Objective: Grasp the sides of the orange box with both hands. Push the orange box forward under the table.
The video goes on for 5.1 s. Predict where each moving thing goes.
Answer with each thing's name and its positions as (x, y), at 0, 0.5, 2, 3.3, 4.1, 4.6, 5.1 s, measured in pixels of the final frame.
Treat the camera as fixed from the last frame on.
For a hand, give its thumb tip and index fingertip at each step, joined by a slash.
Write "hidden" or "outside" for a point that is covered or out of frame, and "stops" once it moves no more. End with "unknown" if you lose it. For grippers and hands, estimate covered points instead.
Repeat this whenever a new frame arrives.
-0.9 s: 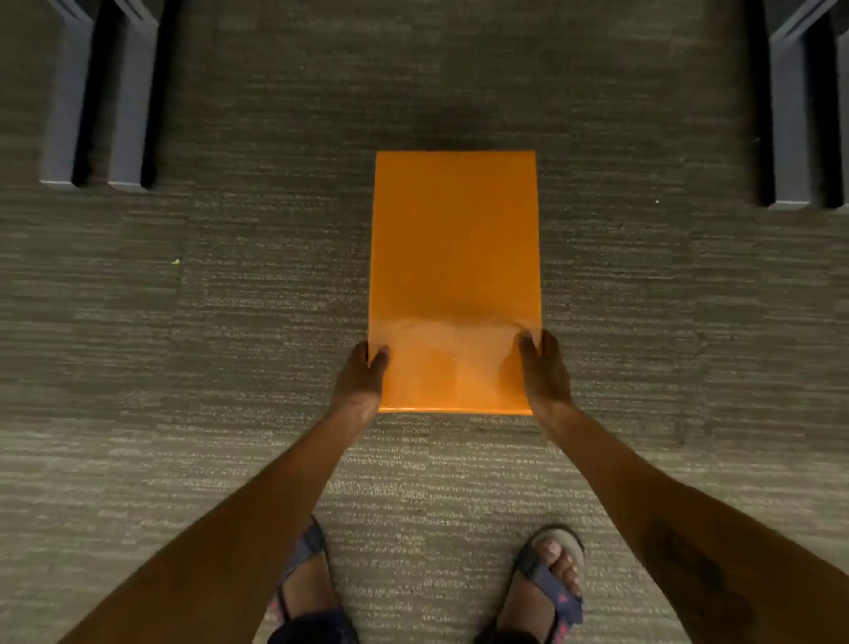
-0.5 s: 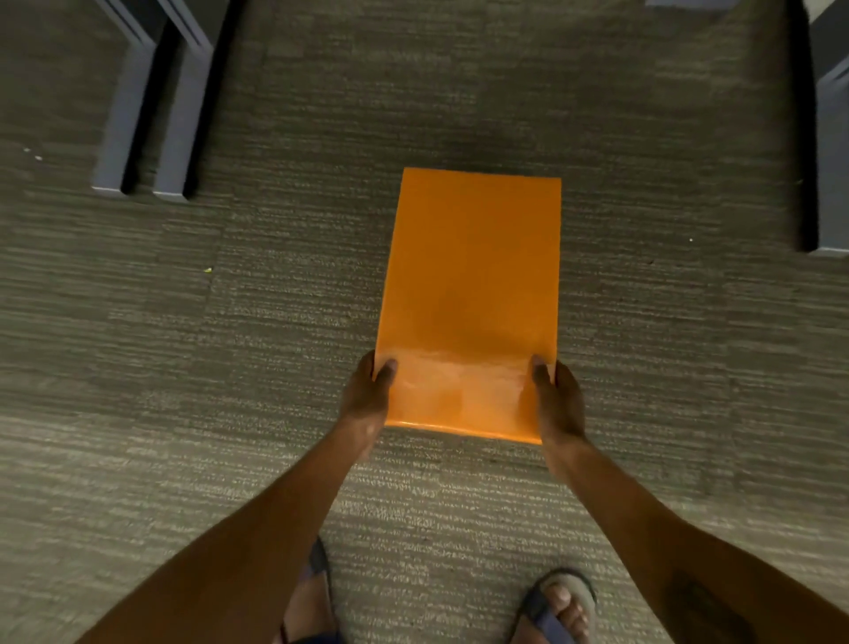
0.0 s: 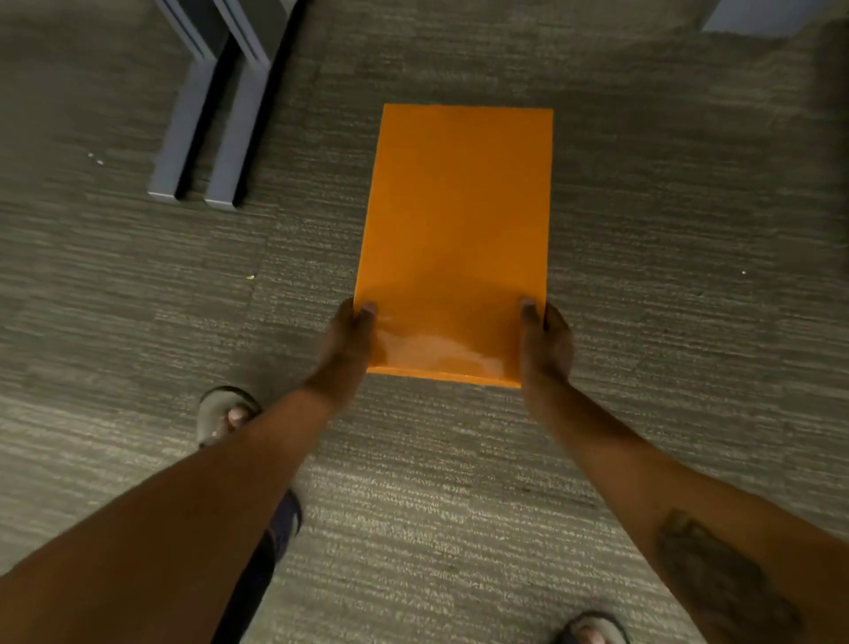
orange box: (456, 243) (407, 180) (391, 166) (327, 119) (279, 82) (274, 74) (267, 74)
left hand: (368, 305)/(373, 309) (331, 222)/(337, 228) (338, 215)/(305, 190) (266, 165)/(266, 167) (222, 115)/(220, 117) (219, 115)/(209, 113) (228, 128)/(214, 104)
right hand: (533, 295)/(525, 300) (474, 223)/(468, 235) (451, 229)/(488, 210) (385, 173)/(387, 181) (335, 124)/(344, 132) (327, 124)/(341, 132) (303, 123)/(332, 101)

